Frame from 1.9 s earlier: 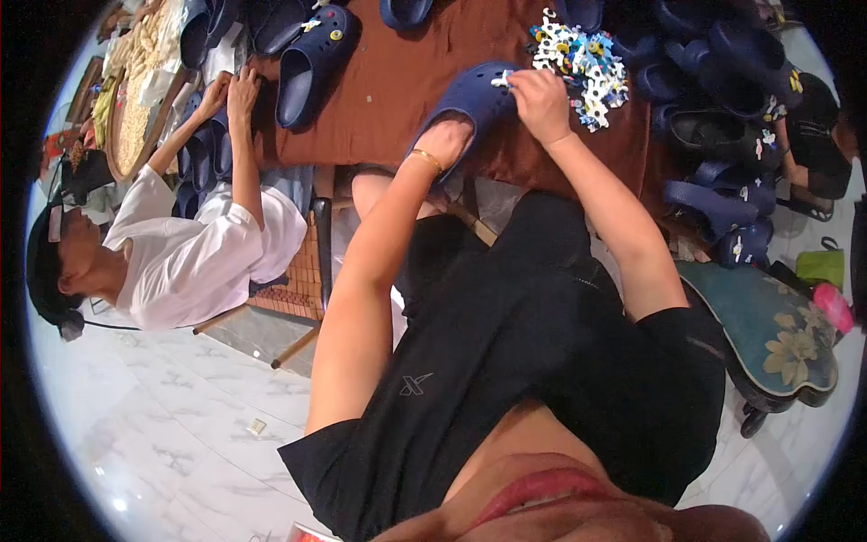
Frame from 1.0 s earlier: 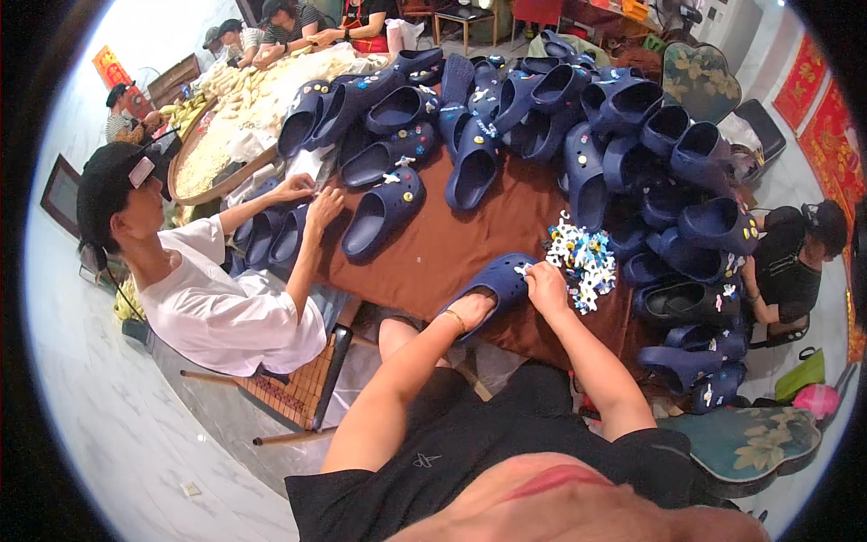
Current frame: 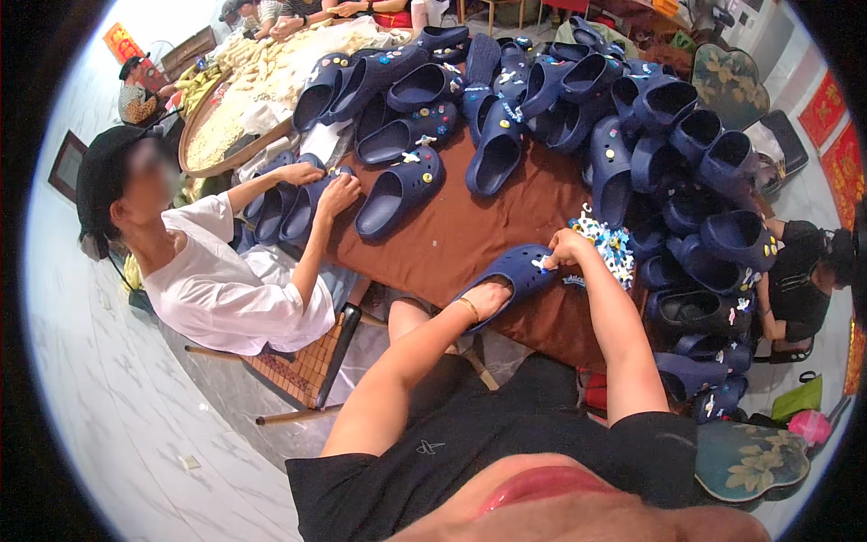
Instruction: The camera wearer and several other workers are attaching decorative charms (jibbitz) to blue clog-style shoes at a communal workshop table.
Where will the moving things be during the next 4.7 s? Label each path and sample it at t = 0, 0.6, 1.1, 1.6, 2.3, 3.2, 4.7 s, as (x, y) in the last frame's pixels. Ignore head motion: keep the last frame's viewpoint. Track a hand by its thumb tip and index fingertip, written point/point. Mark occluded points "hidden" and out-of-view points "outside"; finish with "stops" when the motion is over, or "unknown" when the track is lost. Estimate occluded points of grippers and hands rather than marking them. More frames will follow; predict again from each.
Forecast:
navy clog with a few charms: (508, 282) (497, 274) (493, 273) (496, 269) (496, 273) (505, 263) (502, 277)
white and blue figure charm: (543, 263) (523, 241) (527, 236) (533, 234) (532, 241) (531, 236) (528, 245)
left hand: (509, 303)/(504, 302) (513, 269)/(516, 256) (556, 355)/(558, 344) (549, 366)/(551, 359) (561, 359)/(562, 350) (500, 277)/(502, 276) (507, 294)/(503, 292)
right hand: (545, 269)/(556, 259) (530, 247)/(537, 234) (533, 242)/(543, 233) (540, 241)/(544, 233) (534, 246)/(545, 247) (535, 243)/(541, 233) (531, 244)/(539, 235)

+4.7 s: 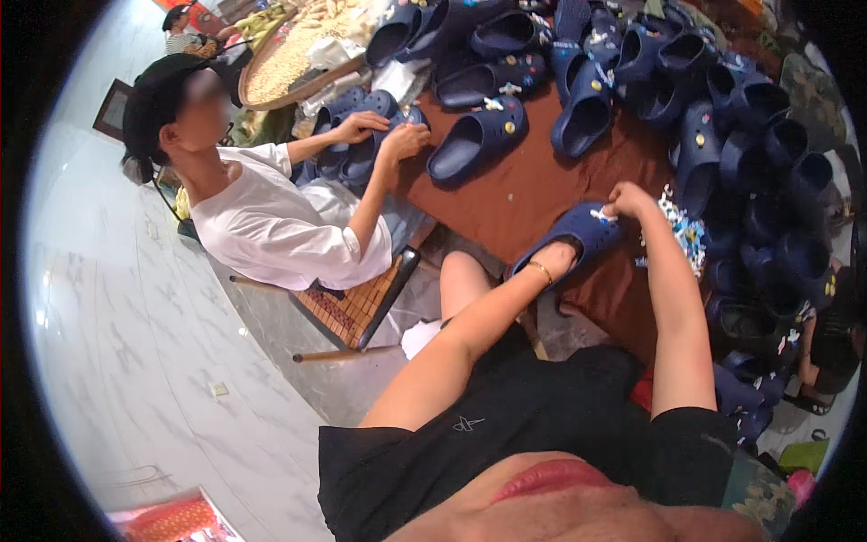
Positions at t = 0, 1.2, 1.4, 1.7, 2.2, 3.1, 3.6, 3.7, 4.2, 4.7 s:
small red charm: hidden hidden hidden (625, 225) (613, 219) stops
left hand: (574, 261)/(570, 258) (601, 230)/(606, 214) (618, 247)/(624, 232) (567, 249)/(562, 251) (565, 254)/(562, 257) (619, 230)/(614, 226) (564, 254)/(563, 256) (564, 252)/(562, 254) (616, 229)/(612, 224) (605, 223)/(601, 215)
right hand: (606, 214)/(615, 206) (649, 242)/(653, 240) (663, 243)/(667, 241) (624, 231)/(624, 227) (614, 221)/(615, 220) (615, 218)/(622, 221) (608, 220)/(617, 226) (606, 217)/(617, 224) (630, 247)/(639, 246) (637, 264)/(643, 254)

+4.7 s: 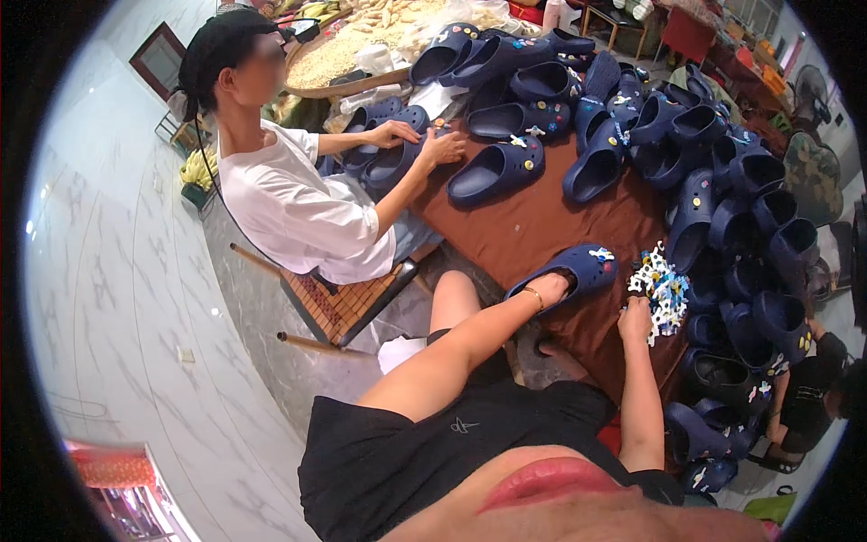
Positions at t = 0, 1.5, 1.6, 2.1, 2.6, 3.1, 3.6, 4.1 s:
blue lettering charm: hidden (636, 318) (634, 317) (634, 288) (585, 279) (592, 286) (594, 280) (592, 276)
left hand: (601, 269)/(598, 262) (614, 277)/(612, 270) (614, 275)/(612, 269) (595, 289)/(595, 284) (554, 297)/(549, 294) (570, 301)/(569, 297) (610, 275)/(607, 272) (564, 289)/(556, 287)
right hand: (625, 313)/(632, 305) (647, 321)/(645, 313) (648, 321)/(646, 313) (637, 292)/(641, 288) (590, 280)/(593, 281) (599, 283)/(608, 285) (619, 322)/(629, 316) (649, 318)/(650, 314)

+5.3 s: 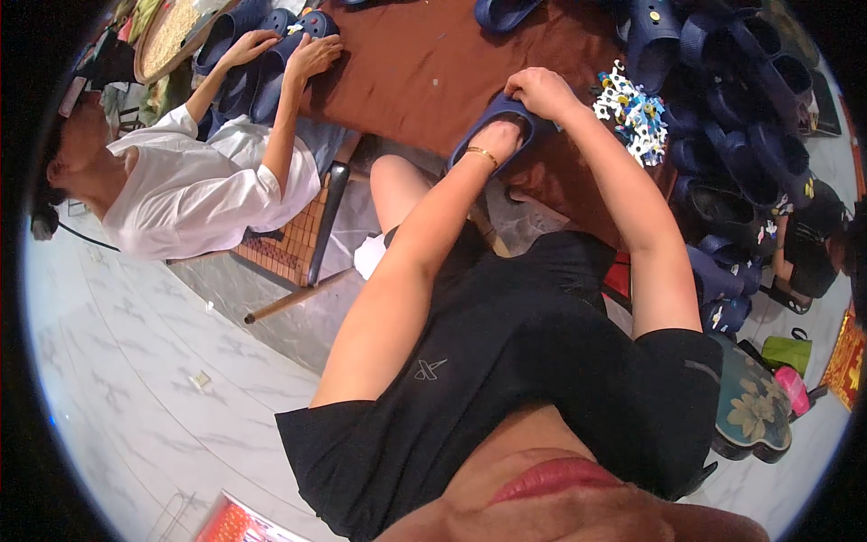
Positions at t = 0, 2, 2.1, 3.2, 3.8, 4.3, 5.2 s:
navy clog with a few charms: (499, 131) (712, 17) (740, 8) (749, 20) stops
navy clog with colorful flower charms: outside outside outside outside outside (431, 21) (517, 125)
left hand: (520, 136)/(513, 138) (482, 164)/(483, 139) (473, 168)/(474, 145) (428, 42)/(428, 28) (421, 8)/outside (439, 38)/(428, 30) (510, 129)/(521, 117)
right hand: (518, 94)/(513, 89) (689, 51)/(700, 44) (715, 41)/(721, 40) (547, 126)/(551, 115) (547, 135)/(550, 122) (547, 126)/(551, 114) (540, 1)/outside

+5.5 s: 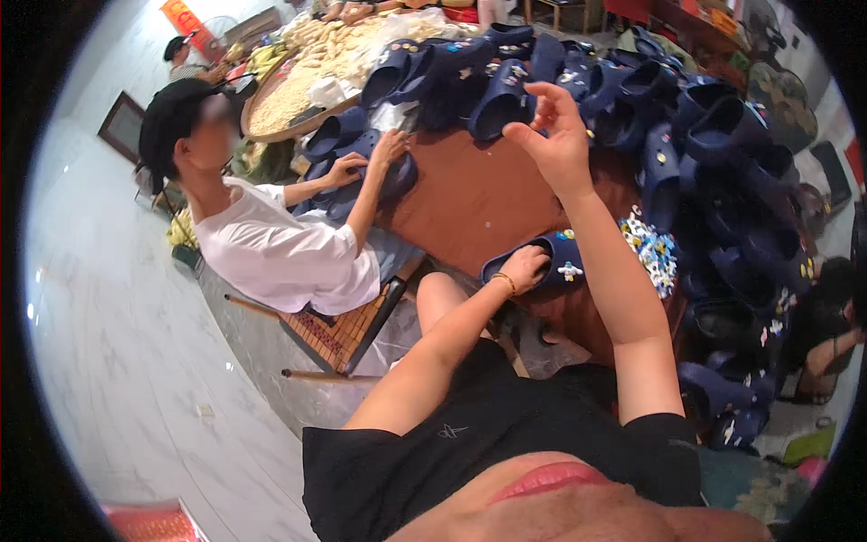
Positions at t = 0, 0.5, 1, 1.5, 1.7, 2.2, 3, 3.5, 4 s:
left hand: (543, 274)/(548, 262) (546, 276)/(551, 262) (546, 274)/(553, 260) (546, 275)/(552, 261) (547, 276)/(551, 263) (546, 275)/(551, 263) (542, 276)/(549, 264) (542, 275)/(548, 263) (523, 267)/(525, 258)
right hand: (504, 133)/(526, 94) (467, 140)/(489, 98) (448, 134)/(476, 87) (502, 153)/(519, 121) (571, 191)/(581, 176) (628, 265)/(635, 253) (634, 258)/(638, 251) (634, 254)/(635, 254) (634, 260)/(634, 257)

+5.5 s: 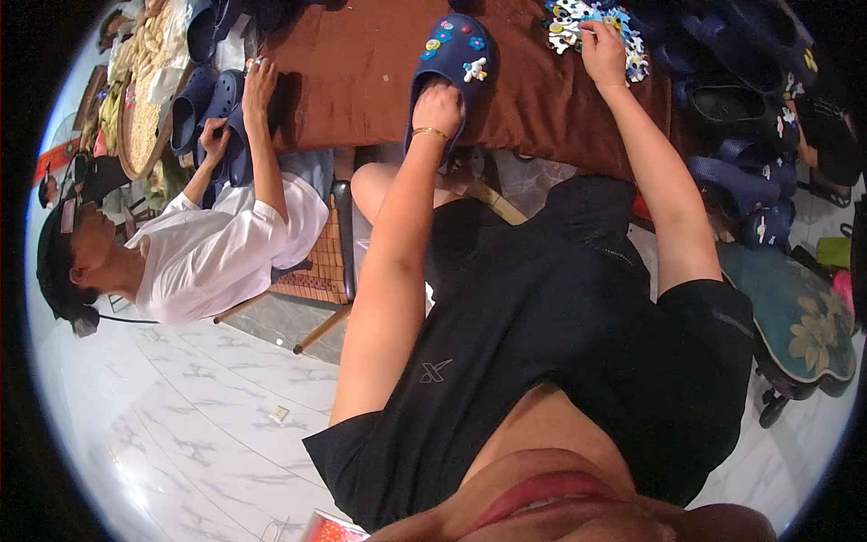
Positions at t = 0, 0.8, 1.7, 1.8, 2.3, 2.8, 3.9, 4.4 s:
left hand: (458, 102)/(453, 101) (462, 102)/(454, 98) (467, 95)/(461, 93) (471, 96)/(466, 94) (476, 100)/(471, 99) (475, 102)/(469, 102) (468, 102)/(463, 103) (467, 103)/(462, 102)
right hand: (584, 32)/(581, 26) (469, 53)/(470, 36) (477, 53)/(481, 47) (499, 38)/(502, 35) (450, 46)/(449, 36) (439, 53)/(447, 47) (453, 41)/(452, 33) (455, 45)/(459, 43)

